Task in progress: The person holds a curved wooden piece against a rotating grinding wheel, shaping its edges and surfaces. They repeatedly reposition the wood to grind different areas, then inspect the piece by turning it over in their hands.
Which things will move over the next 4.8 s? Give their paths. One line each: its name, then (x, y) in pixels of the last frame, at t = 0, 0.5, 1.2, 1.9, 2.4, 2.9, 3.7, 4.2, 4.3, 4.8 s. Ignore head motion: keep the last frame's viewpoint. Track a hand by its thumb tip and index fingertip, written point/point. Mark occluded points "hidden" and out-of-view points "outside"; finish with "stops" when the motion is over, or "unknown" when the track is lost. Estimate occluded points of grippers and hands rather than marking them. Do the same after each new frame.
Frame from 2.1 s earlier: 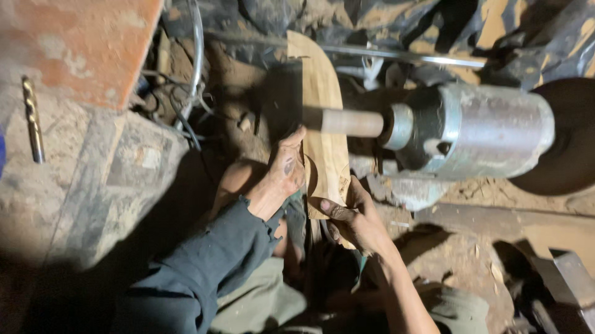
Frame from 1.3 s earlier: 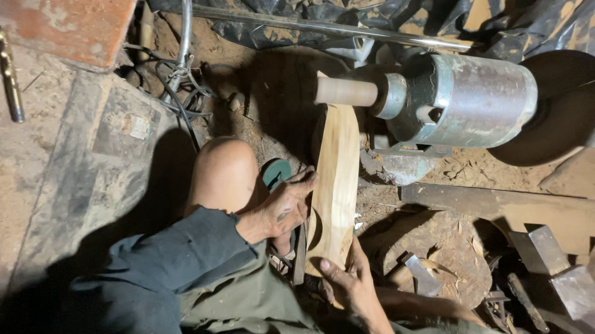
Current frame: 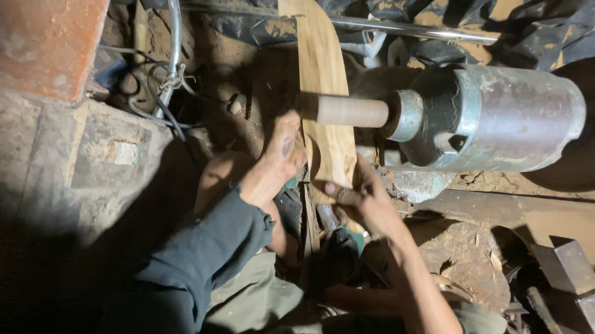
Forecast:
curved wooden piece: (326, 97) (322, 91) (318, 84) (320, 76) (327, 84) (325, 92) (324, 87) (328, 86) (326, 88) (329, 94)
left hand: (301, 115)/(316, 112) (297, 81)/(310, 79) (293, 80)/(310, 81) (297, 69)/(315, 78) (299, 134)/(307, 135) (299, 126)/(306, 128) (304, 127)/(310, 131) (302, 138)/(308, 130) (305, 133)/(313, 128) (303, 153)/(308, 139)
right hand: (326, 187)/(333, 155) (326, 172)/(339, 136) (326, 173)/(326, 140) (333, 157)/(329, 149) (344, 171)/(339, 159) (342, 162)/(339, 155) (340, 162)/(334, 153) (343, 170)/(338, 162) (344, 171)/(336, 157) (336, 193)/(332, 166)

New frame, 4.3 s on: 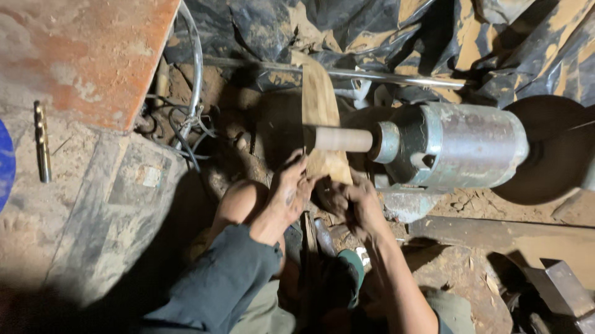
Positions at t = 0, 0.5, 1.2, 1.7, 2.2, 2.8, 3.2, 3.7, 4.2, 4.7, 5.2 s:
curved wooden piece: (322, 119) (325, 124) (329, 119) (327, 119) (325, 118) (325, 117) (325, 112) (323, 119) (324, 108) (325, 107) (324, 122)
left hand: (305, 158)/(313, 154) (303, 175)/(308, 164) (306, 156)/(314, 152) (305, 156)/(312, 153) (305, 161)/(314, 156) (304, 160)/(313, 157) (307, 151)/(318, 155) (305, 162)/(316, 158) (308, 149)/(317, 153) (309, 151)/(320, 151) (304, 177)/(313, 170)
right hand: (340, 190)/(332, 178) (334, 211)/(330, 187) (338, 186)/(335, 183) (338, 184)/(335, 181) (337, 190)/(336, 186) (338, 187)/(336, 186) (337, 174)/(335, 174) (338, 192)/(336, 191) (339, 173)/(337, 174) (339, 173)/(337, 174) (336, 213)/(329, 196)

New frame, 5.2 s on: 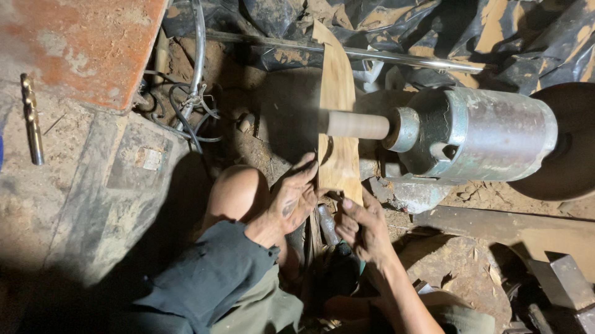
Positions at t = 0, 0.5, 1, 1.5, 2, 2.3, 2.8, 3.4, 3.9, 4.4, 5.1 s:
curved wooden piece: (337, 108) (338, 92) (339, 90) (343, 113) (343, 141) (342, 110) (345, 151) (346, 164) (348, 162) (348, 146) (353, 144)
left hand: (313, 166)/(323, 159) (314, 132)/(320, 132) (317, 140)/(326, 139) (318, 171)/(325, 168) (320, 161)/(323, 146) (323, 145)/(324, 142) (322, 168)/(325, 155) (325, 176)/(327, 168) (334, 165)/(335, 144) (326, 155)/(331, 144) (333, 161)/(340, 149)
right hand: (347, 205)/(339, 186) (346, 169)/(339, 158) (346, 172)/(341, 157) (346, 217)/(340, 204) (341, 205)/(343, 179) (340, 187)/(337, 171) (343, 210)/(341, 186) (345, 229)/(347, 202) (349, 222)/(347, 201) (346, 199)/(344, 175) (352, 211)/(349, 189)

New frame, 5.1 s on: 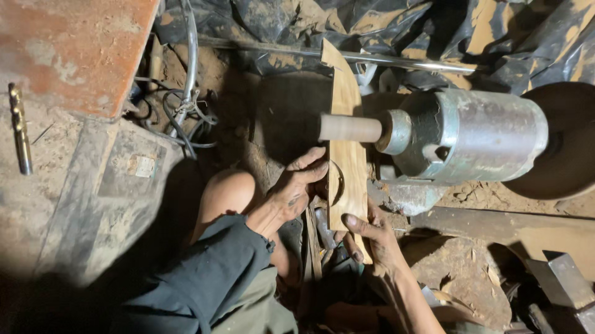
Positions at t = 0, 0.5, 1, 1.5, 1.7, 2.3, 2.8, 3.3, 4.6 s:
curved wooden piece: (347, 148) (349, 113) (347, 156) (348, 194) (350, 199) (350, 141) (348, 160) (348, 237) (339, 204)
left hand: (327, 166)/(334, 153) (323, 145)/(323, 139) (326, 180)/(331, 165) (323, 209)/(319, 201) (327, 212)/(325, 205) (326, 153)/(327, 141) (318, 160)/(335, 164) (333, 187)/(334, 169) (297, 181)/(305, 182)
right hand: (346, 217)/(344, 194) (349, 192)/(346, 174) (348, 232)/(348, 203) (344, 274)/(342, 245) (344, 286)/(343, 250) (347, 211)/(345, 189) (346, 244)/(353, 216) (337, 326)/(344, 282) (431, 287)/(428, 264)

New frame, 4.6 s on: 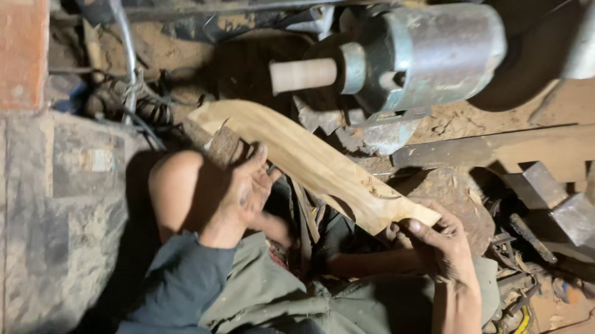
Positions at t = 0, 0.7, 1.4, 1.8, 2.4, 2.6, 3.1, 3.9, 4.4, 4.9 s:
curved wooden piece: (311, 162) (245, 126) (277, 57) (274, 42) (268, 38) (271, 41) (244, 49) (313, 197) (302, 213) (281, 196)
left hand: (264, 146)/(275, 147) (257, 153)/(249, 135) (271, 88)/(277, 89) (262, 60)/(270, 64) (261, 56)/(267, 62) (262, 59)/(266, 66) (266, 88)/(274, 86) (309, 193)/(306, 168) (280, 150)/(283, 137) (281, 112)/(284, 99)
right hand: (413, 224)/(408, 204) (318, 207)/(308, 199) (317, 147)/(307, 116) (307, 129)/(297, 92) (301, 128)/(288, 87) (303, 133)/(293, 93) (299, 126)/(294, 109) (335, 167)/(342, 130) (291, 173)/(297, 153) (291, 148)/(302, 125)

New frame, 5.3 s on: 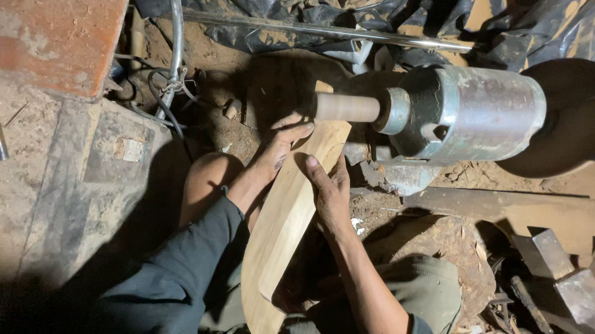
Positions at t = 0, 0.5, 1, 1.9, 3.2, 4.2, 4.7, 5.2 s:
curved wooden piece: (290, 212) (289, 214) (292, 214) (302, 216) (309, 220) (315, 208) (300, 228) (307, 240)
left hand: (307, 126)/(316, 125) (309, 139)/(312, 124) (311, 135)/(314, 125) (318, 140)/(320, 136) (323, 141)/(325, 127) (318, 153)/(324, 140) (312, 157)/(322, 136) (318, 173)/(327, 154)
right hand: (313, 161)/(324, 140) (310, 175)/(322, 152) (315, 173)/(327, 149) (323, 174)/(334, 151) (329, 180)/(336, 155) (329, 171)/(337, 152) (321, 178)/(335, 149) (326, 196)/(339, 170)

